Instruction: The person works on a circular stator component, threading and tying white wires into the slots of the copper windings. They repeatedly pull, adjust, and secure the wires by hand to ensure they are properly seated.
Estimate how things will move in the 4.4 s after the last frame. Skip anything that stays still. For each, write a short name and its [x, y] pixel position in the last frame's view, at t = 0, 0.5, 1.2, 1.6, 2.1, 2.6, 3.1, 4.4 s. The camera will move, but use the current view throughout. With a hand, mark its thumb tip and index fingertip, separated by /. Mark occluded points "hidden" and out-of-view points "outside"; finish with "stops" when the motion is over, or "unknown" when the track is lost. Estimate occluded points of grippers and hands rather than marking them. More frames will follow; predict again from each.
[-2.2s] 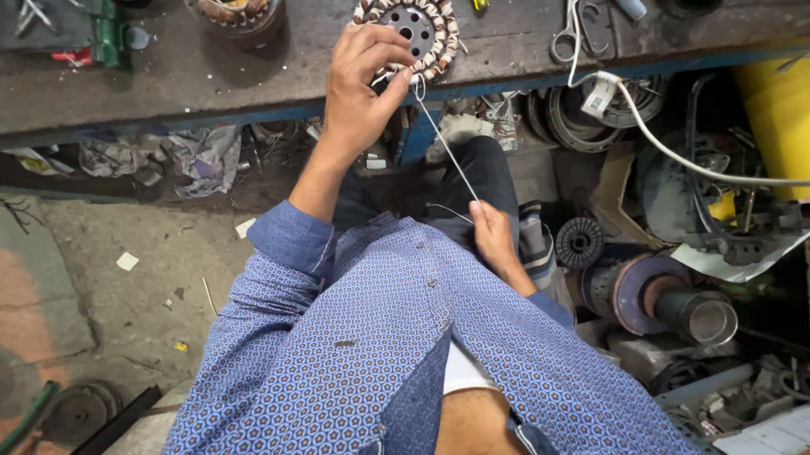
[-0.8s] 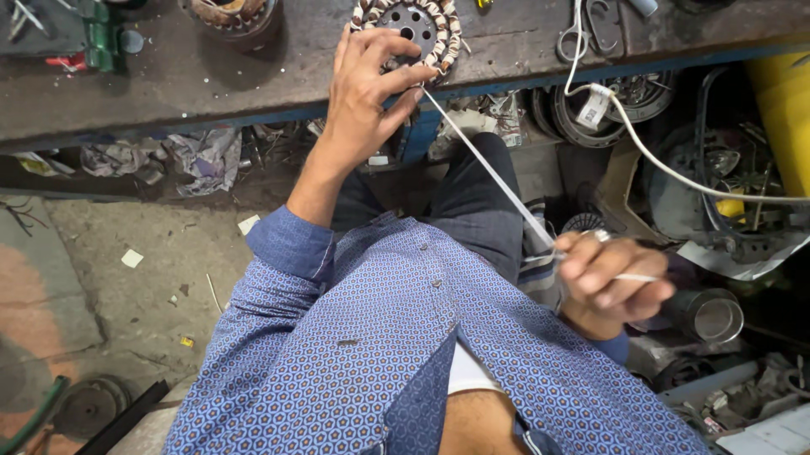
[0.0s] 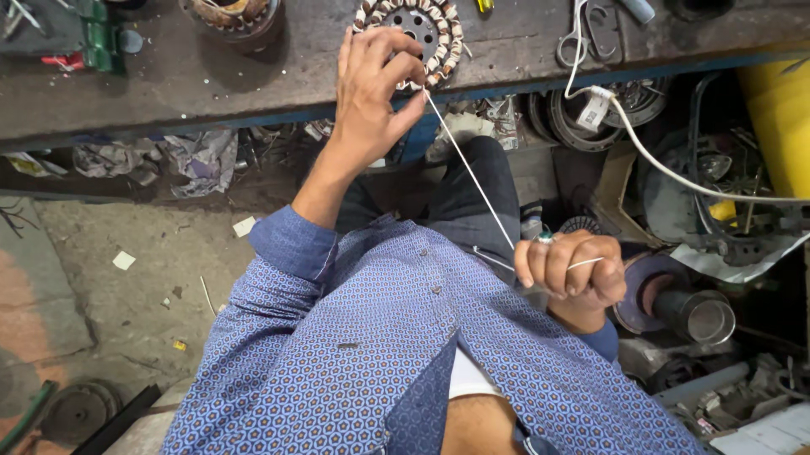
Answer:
thin white tying string: [471, 174] [442, 161] [431, 162] [426, 163] [427, 168] [424, 173] [431, 169] [436, 154]
left hand: [424, 98]/[416, 82] [415, 103]/[421, 78] [426, 96]/[422, 82] [418, 100]/[426, 79] [427, 87]/[422, 81] [449, 76]/[446, 71] [433, 85]/[427, 84] [470, 435]/[468, 413]
right hand: [615, 261]/[576, 292] [504, 203]/[497, 233] [465, 190]/[464, 217] [460, 190]/[463, 217] [460, 189]/[461, 216] [440, 189]/[444, 216] [456, 186]/[460, 212] [487, 186]/[474, 204]

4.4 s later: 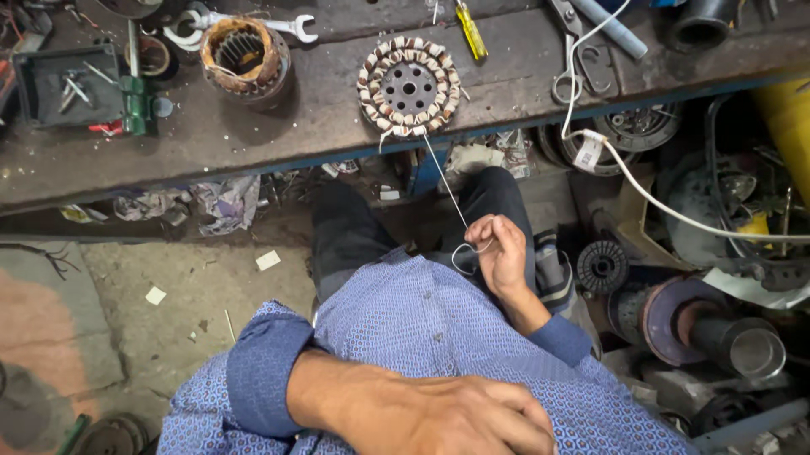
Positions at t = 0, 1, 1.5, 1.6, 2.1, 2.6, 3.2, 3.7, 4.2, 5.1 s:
thin white tying string: [448, 190] [440, 187] [446, 208] [445, 198] [428, 199] [431, 198] [417, 188] [420, 218] [403, 194] [397, 188]
left hand: outside outside outside outside outside outside [468, 303]/[467, 245] [385, 213]/[385, 210] [311, 180]/[310, 179] [431, 257]/[430, 243]
right hand: [500, 220]/[488, 237] [486, 216]/[468, 226] [479, 243]/[464, 252] [477, 231]/[462, 241] [467, 235]/[452, 245] [466, 232]/[454, 241] [454, 243]/[443, 246] [473, 241]/[466, 252] [533, 226]/[532, 219] [443, 243]/[437, 236]

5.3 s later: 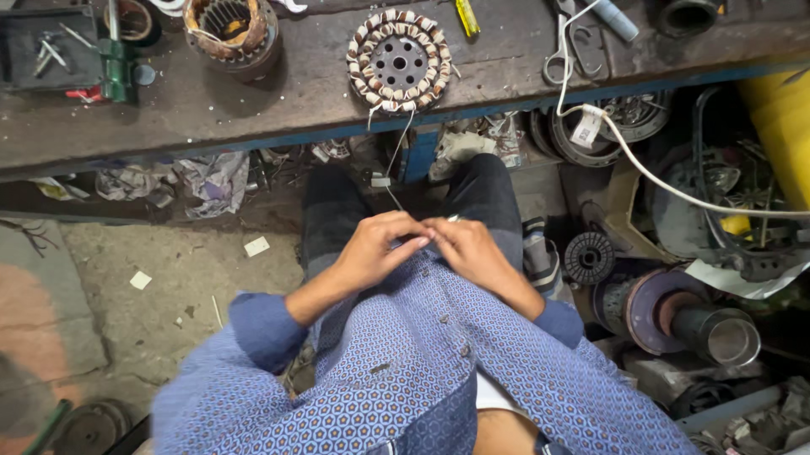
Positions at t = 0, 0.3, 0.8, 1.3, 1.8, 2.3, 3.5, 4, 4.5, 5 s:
thin white tying string: [390, 177] [405, 166] [399, 149] [389, 144] stops
left hand: [423, 244]/[428, 232] [402, 218]/[407, 207] [371, 124]/[371, 112] [367, 101]/[367, 91] [365, 99]/[364, 88] [361, 94]/[361, 82] [350, 78]/[352, 72] [363, 83]/[363, 76] [369, 86]/[369, 78] [373, 79]/[373, 74]
right hand: [431, 234]/[424, 224] [429, 226]/[421, 218] [451, 125]/[455, 111] [425, 93]/[427, 81] [418, 90]/[423, 84] [423, 91]/[431, 81] [428, 83]/[449, 68] [427, 91]/[439, 76] [442, 72]/[457, 28] [429, 79]/[433, 45]

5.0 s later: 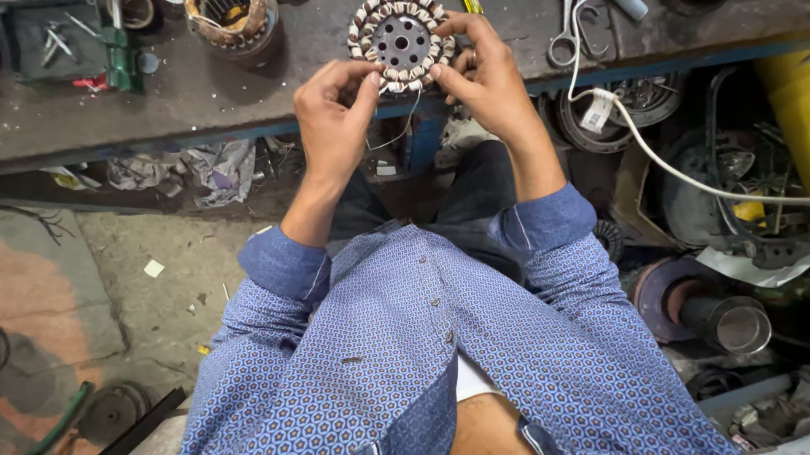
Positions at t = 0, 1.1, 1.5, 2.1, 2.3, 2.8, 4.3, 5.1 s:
thin white tying string: [387, 143] [400, 136] [402, 131] [406, 133] [411, 133] [405, 131] [407, 135] [403, 137]
left hand: [374, 75]/[374, 69] [402, 47]/[394, 42] [403, 45]/[393, 40] [410, 42]/[399, 43] [414, 43]/[402, 40] [410, 45]/[400, 40] [395, 54]/[384, 55] [386, 64]/[386, 59]
right hand: [434, 72]/[438, 36] [447, 54]/[448, 38] [447, 55]/[449, 39] [449, 55]/[447, 40] [452, 54]/[450, 38] [454, 55]/[451, 42] [447, 55]/[449, 42] [448, 53]/[449, 39]

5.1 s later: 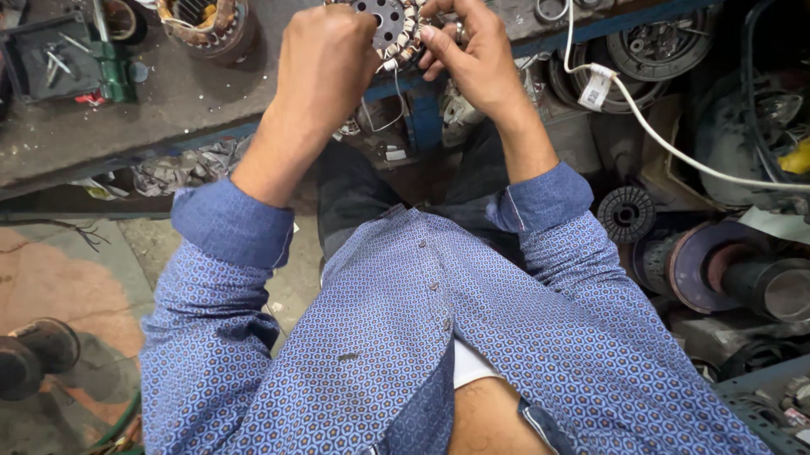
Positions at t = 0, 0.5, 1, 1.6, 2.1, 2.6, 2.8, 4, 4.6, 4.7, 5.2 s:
round flat stator with copper windings: [375, 20] [379, 22] [382, 17] [383, 9] [374, 16] [363, 33] stops
thin white tying string: [386, 125] [394, 120] [393, 118] [391, 116] [390, 111] [499, 161] [548, 135] [431, 86] [434, 83] [454, 167] [360, 132]
left hand: [361, 51]/[359, 46] [373, 36]/[373, 35] [381, 43]/[383, 38] [386, 44]/[395, 33] [378, 36]/[374, 4] [374, 77]/[372, 58] [415, 131]/[402, 84] [393, 103]/[386, 83] [460, 193]/[469, 170] [437, 218]/[437, 233] [314, 190]/[311, 184]
right hand: [424, 32]/[424, 16] [424, 31]/[425, 13] [426, 30]/[428, 7] [418, 61]/[424, 48] [453, 125]/[456, 123] [673, 240]/[661, 237] [774, 236]/[753, 243] [457, 109]/[443, 110] [441, 96]/[419, 92] [473, 71]/[451, 72] [432, 174]/[438, 141]

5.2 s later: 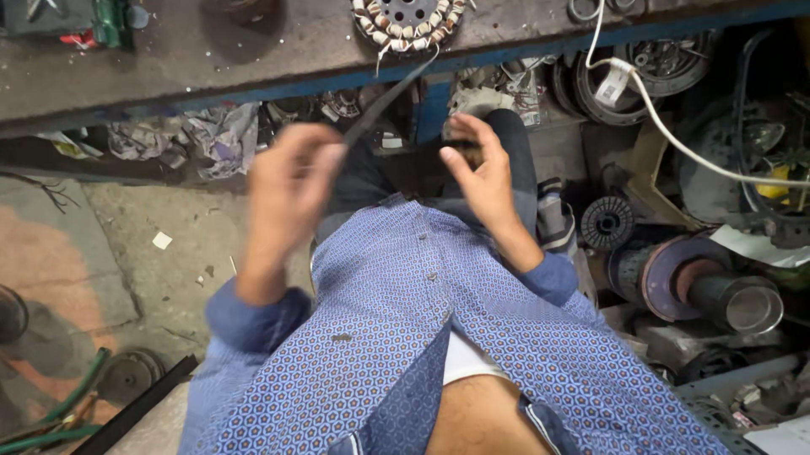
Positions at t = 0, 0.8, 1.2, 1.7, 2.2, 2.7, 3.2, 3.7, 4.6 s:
round flat stator with copper windings: [408, 5] [408, 5] [408, 5] [408, 5] [408, 5] outside outside outside outside
thin white tying string: [386, 99] [414, 147] [411, 142] [395, 91] [405, 93] [405, 90] [401, 82] [402, 83] [420, 71]
left hand: [333, 153]/[330, 148] [408, 161]/[416, 142] [392, 109]/[399, 86] [405, 25]/[402, 18] [410, 25]/[406, 21] [419, 27]/[409, 24] [413, 13]/outside [424, 17]/outside [433, 26]/[427, 17]
right hand: [444, 156]/[454, 123] [449, 155]/[444, 168] [405, 194]/[407, 183] [438, 173]/[441, 157] [442, 170]/[444, 157] [444, 167]/[445, 155] [445, 135]/[448, 124] [449, 108]/[452, 96] [455, 26]/[468, 5]

